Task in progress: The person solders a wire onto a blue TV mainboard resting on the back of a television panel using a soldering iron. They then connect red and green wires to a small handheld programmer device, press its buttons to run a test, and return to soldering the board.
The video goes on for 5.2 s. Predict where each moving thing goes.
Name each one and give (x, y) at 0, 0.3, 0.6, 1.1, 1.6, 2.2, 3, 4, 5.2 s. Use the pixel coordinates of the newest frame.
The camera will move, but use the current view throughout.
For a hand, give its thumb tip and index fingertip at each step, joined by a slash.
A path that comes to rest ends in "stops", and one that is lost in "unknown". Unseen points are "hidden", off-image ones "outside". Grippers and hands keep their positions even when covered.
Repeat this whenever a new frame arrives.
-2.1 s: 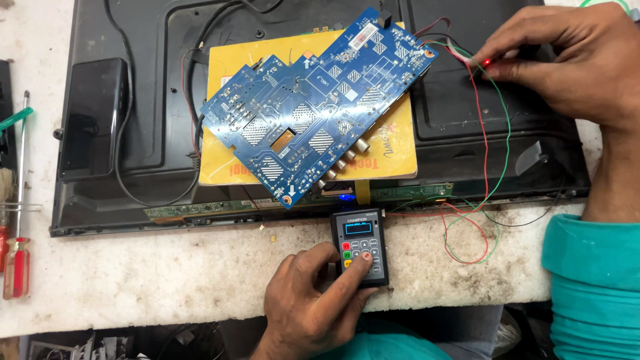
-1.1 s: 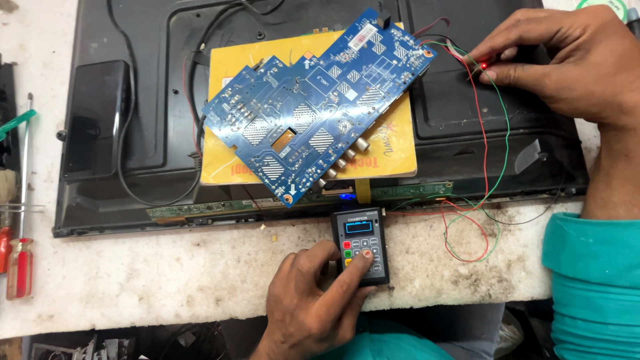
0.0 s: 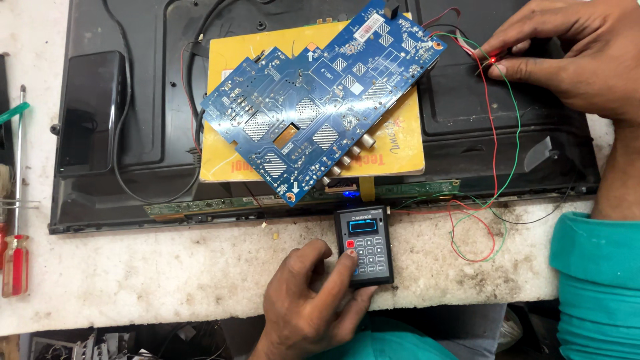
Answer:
left hand: (368, 288)/(351, 255) (368, 287)/(352, 253) (368, 289)/(354, 255) (366, 292)/(366, 260) (364, 292)/(370, 257) (366, 290)/(366, 260) (369, 292)/(365, 257) (361, 291)/(345, 266) (371, 288)/(358, 255)
right hand: (489, 72)/(486, 47) (491, 70)/(487, 48) (492, 68)/(487, 49) (490, 70)/(488, 53) (493, 71)/(487, 48) (491, 69)/(485, 49) (492, 66)/(488, 57) (498, 56)/(495, 50) (490, 60)/(482, 48)

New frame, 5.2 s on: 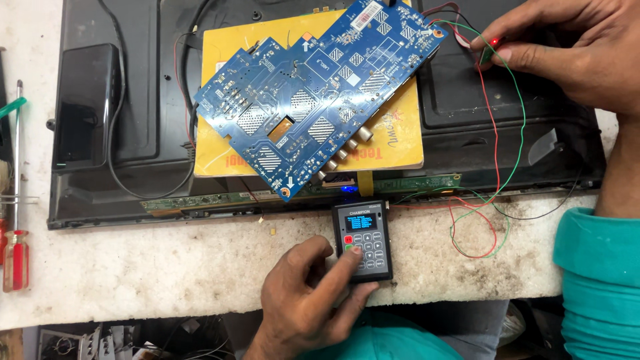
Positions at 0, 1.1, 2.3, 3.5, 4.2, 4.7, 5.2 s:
small green wired sensor board with red LED: (492, 47) (490, 48) (495, 49) (510, 33) (518, 37) (518, 37) (506, 32)
left hand: (370, 285)/(357, 252) (367, 284)/(372, 249) (364, 282)/(352, 248) (361, 285)/(344, 245) (365, 291)/(348, 247) stops
right hand: (495, 48)/(487, 36) (495, 51)/(484, 38) (499, 52)/(492, 38) (534, 19)/(526, 5) outside outside (505, 36)/(503, 22)

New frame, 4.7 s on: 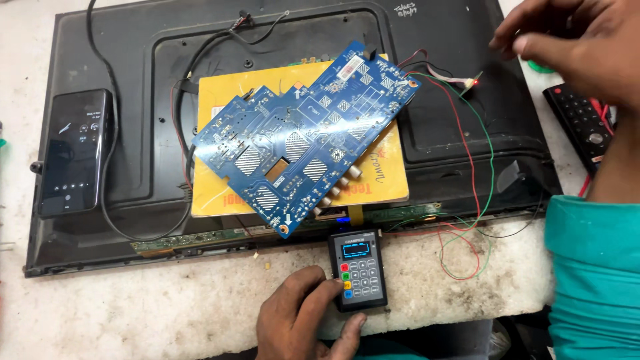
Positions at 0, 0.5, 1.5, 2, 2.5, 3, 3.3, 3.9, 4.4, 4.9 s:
small green wired sensor board with red LED: (473, 82) (465, 78) (458, 76) stops
left hand: (359, 319)/(336, 284) (357, 320)/(337, 282) (360, 322)/(350, 288) (369, 316)/(363, 282) (367, 314)/(363, 280) (373, 319)/(342, 282) (374, 315)/(342, 279) (372, 312)/(344, 280) (367, 312)/(345, 290) (373, 309)/(324, 295)
right hand: (516, 45)/(505, 29) (465, 82)/(462, 71) (467, 82)/(445, 73) stops

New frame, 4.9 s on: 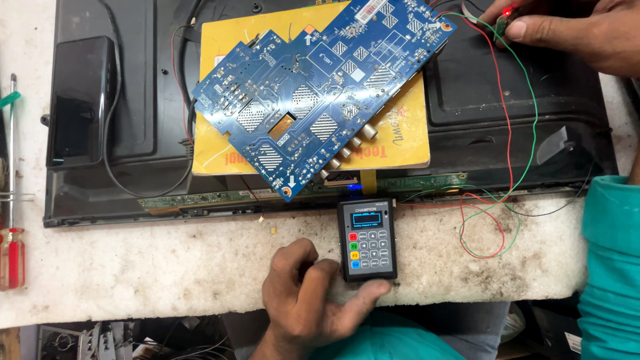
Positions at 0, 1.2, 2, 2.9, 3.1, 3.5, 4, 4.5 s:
left hand: (384, 282)/(333, 264) (382, 280)/(335, 275) (383, 281)/(337, 275) (384, 283)/(336, 285) (380, 275)/(332, 274) (379, 271)/(334, 259) (392, 289)/(339, 232) (382, 281)/(340, 216)
right hand: (512, 31)/(492, 22) (510, 33)/(488, 22) (508, 43)/(490, 24) (507, 44)/(491, 24) (505, 46)/(491, 25) stops

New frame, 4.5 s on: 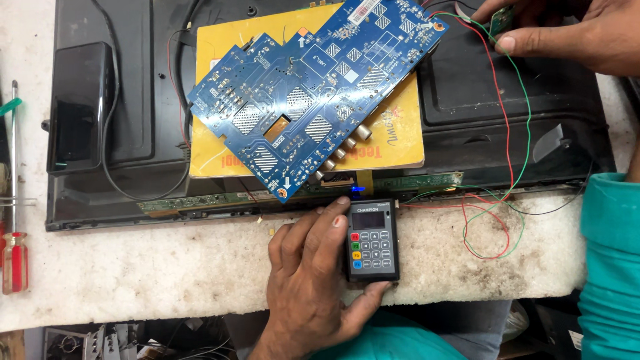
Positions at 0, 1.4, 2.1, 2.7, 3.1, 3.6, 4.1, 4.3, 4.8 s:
left hand: (381, 281)/(338, 217) (384, 285)/(380, 251) (381, 285)/(379, 252) (382, 286)/(379, 253) (382, 284)/(377, 254) (386, 289)/(359, 248) (389, 286)/(355, 242) stops

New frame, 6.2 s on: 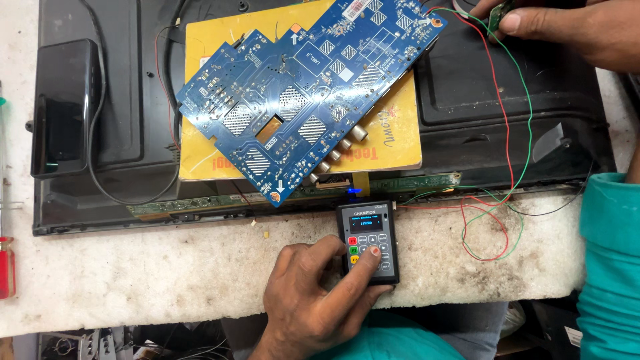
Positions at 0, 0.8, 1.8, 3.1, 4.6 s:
left hand: (380, 287)/(373, 255) (380, 287)/(363, 253) (378, 286)/(389, 251) (382, 289)/(386, 251) (376, 289)/(362, 253)

